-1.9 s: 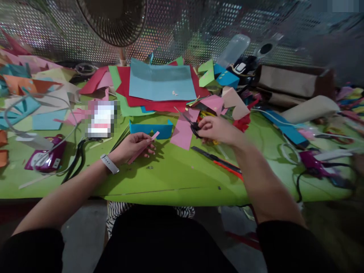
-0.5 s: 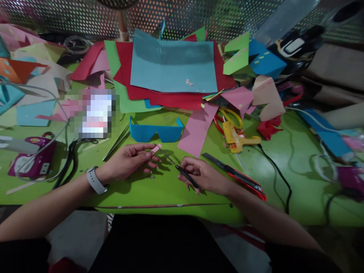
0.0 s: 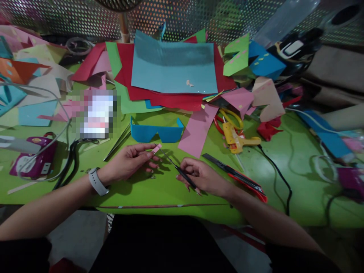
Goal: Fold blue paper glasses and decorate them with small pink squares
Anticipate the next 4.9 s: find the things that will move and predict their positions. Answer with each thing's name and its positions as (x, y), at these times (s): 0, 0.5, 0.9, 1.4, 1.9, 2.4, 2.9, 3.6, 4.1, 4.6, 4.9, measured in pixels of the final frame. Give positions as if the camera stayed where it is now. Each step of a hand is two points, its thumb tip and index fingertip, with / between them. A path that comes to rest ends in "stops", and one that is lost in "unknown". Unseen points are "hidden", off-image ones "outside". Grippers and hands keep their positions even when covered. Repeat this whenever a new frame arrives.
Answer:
left hand: (157, 154)/(161, 147) (156, 154)/(160, 147) (155, 152)/(159, 149) (157, 154)/(160, 151) (157, 154)/(160, 151) (154, 151)/(159, 149) (157, 156)/(161, 154) (157, 155)/(160, 154) (156, 152)/(160, 150) (157, 155)/(160, 155) (157, 155)/(160, 156)
right hand: (173, 180)/(183, 175) (172, 180)/(184, 176) (175, 181)/(185, 175) (173, 184)/(184, 178) (172, 181)/(184, 177) (174, 180)/(185, 176) (173, 186)/(185, 179) (173, 183)/(185, 178) (174, 183)/(185, 178) (173, 187)/(185, 179) (174, 188)/(185, 180)

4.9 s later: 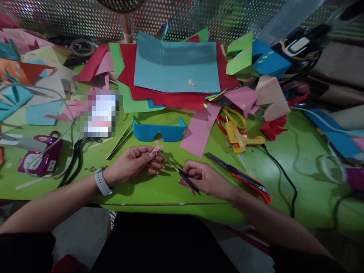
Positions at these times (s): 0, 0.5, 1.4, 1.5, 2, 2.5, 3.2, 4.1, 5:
narrow pink paper strip: (146, 161) (145, 162) (146, 162) (146, 162) (146, 161) (148, 157) (148, 160) (150, 158) (155, 155)
left hand: (159, 153)/(162, 154) (158, 153)/(162, 154) (161, 155)/(162, 155) (161, 155)/(162, 155) (159, 154)/(163, 154) (158, 151)/(162, 151) (161, 155)/(163, 157) (159, 154)/(163, 149) (160, 158)/(165, 146)

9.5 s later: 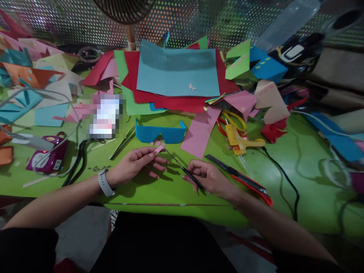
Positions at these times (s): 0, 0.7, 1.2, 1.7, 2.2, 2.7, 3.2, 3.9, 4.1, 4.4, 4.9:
narrow pink paper strip: (158, 150) (159, 151) (157, 153) (153, 134) hidden hidden hidden hidden hidden hidden hidden
blue paper glasses: (160, 133) (160, 133) (160, 133) (160, 133) (160, 133) (160, 133) (160, 133) (154, 136) (151, 139) (149, 139) (149, 143)
yellow hot glue gun: (238, 140) (238, 140) (238, 140) (238, 140) (238, 140) (238, 140) (232, 137) (217, 139) (184, 144) (165, 148) (164, 149)
left hand: (158, 154)/(164, 152) (159, 157)/(166, 153) (159, 156)/(163, 156) (152, 137)/(154, 137) (219, 132)/(217, 131) (164, 115)/(166, 106) (134, 132)/(138, 127) (136, 141)/(136, 132) (139, 147)/(135, 137) (139, 149)/(134, 142) (139, 152)/(134, 145)
right hand: (180, 180)/(191, 176) (178, 186)/(189, 179) (176, 183)/(188, 179) (190, 177)/(191, 173) (189, 177)/(188, 164) (227, 159)/(214, 153) (244, 143)/(234, 133) (200, 155)/(205, 142) (172, 159)/(177, 152) (156, 162)/(165, 157) (154, 165)/(164, 159)

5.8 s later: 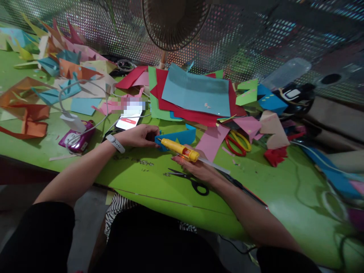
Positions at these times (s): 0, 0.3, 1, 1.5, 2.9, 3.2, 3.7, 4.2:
blue paper glasses: (176, 137) (175, 137) (176, 137) (175, 137) (173, 127) (173, 123) (171, 115) (169, 110)
yellow hot glue gun: (180, 149) (180, 149) (180, 150) (180, 150) (253, 162) (245, 158) (247, 161) (247, 161)
left hand: (159, 148)/(155, 142) (159, 148)/(155, 142) (158, 149)/(155, 142) (158, 149)/(155, 142) (155, 137)/(152, 129) (154, 135)/(151, 124) (153, 131)/(147, 119) (150, 128)/(145, 117)
right hand: (172, 158)/(181, 159) (172, 159)/(181, 159) (171, 159)/(181, 160) (171, 159)/(180, 160) (244, 167)/(250, 157) (250, 167)/(248, 153) (167, 147)/(158, 147) (146, 140)/(142, 142)

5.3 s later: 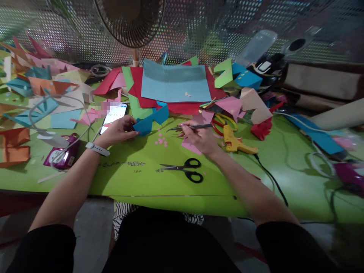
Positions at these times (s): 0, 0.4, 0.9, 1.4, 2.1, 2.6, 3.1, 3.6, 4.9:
dark metal tweezers: (192, 127) (182, 134) (180, 136) (182, 137) (161, 134) stops
small pink paper square: hidden hidden hidden (165, 138) (139, 132) (138, 132) (138, 133) (140, 134) hidden
left hand: (139, 135)/(135, 127) (139, 134)/(136, 126) (140, 135)/(137, 127) (140, 134)/(136, 125) (142, 138)/(138, 130) (143, 140)/(140, 132) (143, 140)/(139, 133) (142, 138)/(139, 134) (141, 139)/(139, 136)
right hand: (180, 128)/(176, 129) (173, 136)/(168, 134) (172, 139)/(168, 136) (173, 139)/(168, 137) (158, 135)/(152, 132) stops

